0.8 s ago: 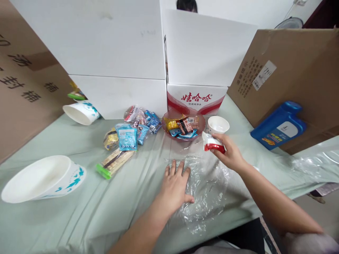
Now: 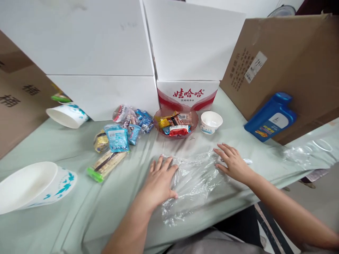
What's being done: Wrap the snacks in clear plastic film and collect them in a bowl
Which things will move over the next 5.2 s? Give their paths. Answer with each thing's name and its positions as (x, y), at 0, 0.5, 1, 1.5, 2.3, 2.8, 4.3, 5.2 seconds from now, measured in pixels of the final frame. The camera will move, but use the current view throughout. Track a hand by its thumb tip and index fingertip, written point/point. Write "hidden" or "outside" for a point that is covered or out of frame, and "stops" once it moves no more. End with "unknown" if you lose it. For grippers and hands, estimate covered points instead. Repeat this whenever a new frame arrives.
clear plastic film sheet: (191, 183) (190, 187) (192, 184) (195, 184) (209, 198) (195, 180) (195, 174) (193, 170)
left hand: (175, 197)/(177, 167) (179, 169)/(179, 158) (181, 175)/(178, 155) (182, 172)/(177, 154) (176, 218)/(176, 217) (165, 176)/(165, 173) (172, 198)/(172, 201) (162, 169)/(161, 169)
right hand: (216, 164)/(214, 151) (203, 201)/(197, 177) (199, 177)/(201, 152) (211, 172)/(207, 163) (238, 193)/(230, 193) (216, 160)/(214, 160) (218, 187)/(216, 185) (217, 160)/(215, 161)

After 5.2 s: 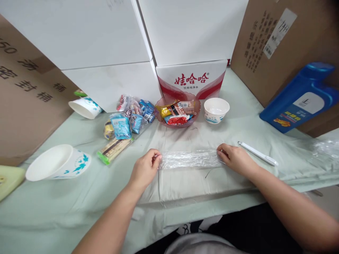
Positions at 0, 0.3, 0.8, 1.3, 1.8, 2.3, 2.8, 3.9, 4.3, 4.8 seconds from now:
clear plastic film sheet: (190, 159) (190, 160) (198, 165) (200, 173) (196, 165) (201, 170) (203, 170) (199, 168) (200, 167) (195, 168)
left hand: (160, 157)/(160, 157) (158, 154)/(157, 150) (177, 167)/(178, 161) (201, 213)/(213, 191) (195, 188)/(201, 181) (195, 195)/(201, 188) (191, 184)/(202, 176) (187, 182)/(198, 170) (189, 180)/(196, 172) (187, 178)/(192, 174)
right hand: (220, 151)/(217, 152) (219, 151)/(221, 147) (222, 166)/(219, 164) (220, 158)/(198, 157) (210, 155)/(195, 150) (211, 149)/(200, 147) (210, 149)/(200, 146) (206, 165)/(205, 168) (204, 157)/(204, 157) (197, 180)/(190, 162)

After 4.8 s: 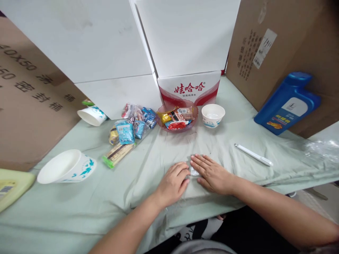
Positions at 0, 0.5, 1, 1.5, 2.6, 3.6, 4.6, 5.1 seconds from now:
light blue snack packets: (125, 133) (125, 133) (125, 133) (134, 140) (170, 157) (186, 168) stops
clear plastic film sheet: (125, 132) (125, 132) (125, 132) (135, 139) (171, 157) (193, 167) (181, 191) (183, 188)
left hand: (186, 179)/(191, 176) (185, 182)/(190, 177) (184, 185)/(190, 179) (179, 176)/(183, 175) (170, 169)/(168, 148) (169, 164)/(169, 163) (168, 179)/(170, 184) (174, 178)/(180, 166)
right hand: (196, 181)/(189, 164) (215, 109)/(210, 107) (144, 121)/(147, 122) (148, 141)/(147, 143) (215, 161)/(212, 151) (219, 155)/(216, 154) (203, 175)/(207, 180) (200, 173)/(197, 168)

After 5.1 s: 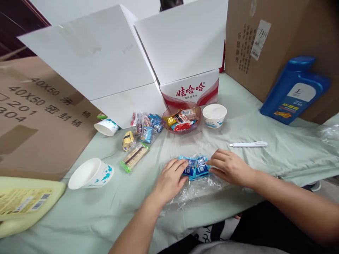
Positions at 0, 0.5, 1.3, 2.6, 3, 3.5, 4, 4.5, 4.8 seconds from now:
light blue snack packets: (194, 167) (197, 169) (196, 164) (182, 120) stops
clear plastic film sheet: (195, 185) (197, 182) (191, 185) (190, 171) (192, 181) (196, 178) (198, 170) (200, 159) (202, 165)
left hand: (185, 176)/(190, 164) (191, 182)/(188, 162) (197, 190)/(186, 154) (195, 189)/(192, 160) (193, 201)/(197, 167) (177, 164)/(177, 157) (174, 169)/(174, 163) (176, 182)/(174, 184) (172, 166)/(167, 165)
right hand: (210, 170)/(206, 165) (216, 158)/(215, 153) (204, 174)/(195, 159) (196, 119)/(193, 115) (191, 140)/(185, 138) (216, 171)/(212, 162) (224, 166)/(217, 152) (232, 166)/(232, 167) (225, 153)/(223, 149)

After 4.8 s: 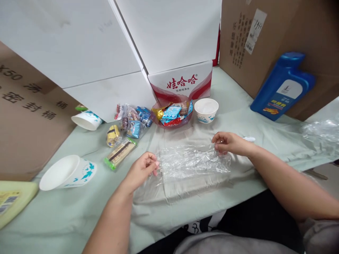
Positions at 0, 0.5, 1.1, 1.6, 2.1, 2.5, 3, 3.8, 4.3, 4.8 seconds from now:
clear plastic film sheet: (192, 161) (190, 159) (195, 160) (187, 163) (188, 157) (189, 158) (191, 159) (203, 175) (195, 170) (195, 170)
white utility knife: (248, 139) (248, 139) (224, 139) (237, 141) stops
left hand: (160, 163)/(155, 161) (159, 155)/(156, 154) (185, 179)/(187, 161) (164, 167)/(162, 153) (159, 176)/(161, 178) (161, 160)/(161, 160) (160, 158)/(162, 153) (206, 211)/(210, 181) (205, 209)/(208, 178) (203, 205)/(206, 180)
right hand: (214, 149)/(213, 144) (216, 146)/(212, 145) (224, 137)/(220, 134) (218, 174)/(212, 168) (219, 163)/(221, 166) (214, 149)/(214, 151) (216, 153)/(217, 151) (210, 172)/(203, 178) (194, 155)/(189, 151) (193, 158)/(186, 154)

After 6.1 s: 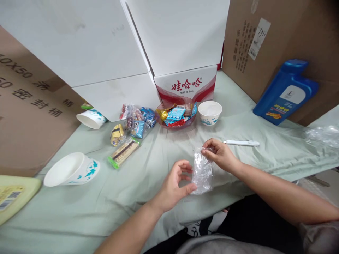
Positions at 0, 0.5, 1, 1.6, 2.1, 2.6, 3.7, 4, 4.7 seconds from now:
clear plastic film sheet: (202, 171) (184, 170) (180, 171) (192, 176) (189, 171) (191, 156) (225, 142) hidden hidden
film-wrapped wafer packet with green ends: (124, 152) (124, 152) (124, 152) (124, 152) (124, 152) (124, 152) (168, 151) (185, 165) (189, 158)
left hand: (196, 185)/(188, 163) (187, 166)/(185, 163) (184, 163)/(182, 160) (192, 174)/(197, 169) (185, 164)/(183, 164) (146, 150)/(145, 143) (167, 157)/(167, 153) (181, 163)/(177, 166) (160, 156)/(162, 156)
right hand: (200, 151)/(204, 150) (190, 179)/(187, 165) (196, 183)/(184, 181) (194, 170)/(196, 170) (194, 178)/(189, 166) (201, 157)/(190, 161) (229, 141)/(224, 141) (205, 164)/(195, 162) (217, 148)/(209, 145)

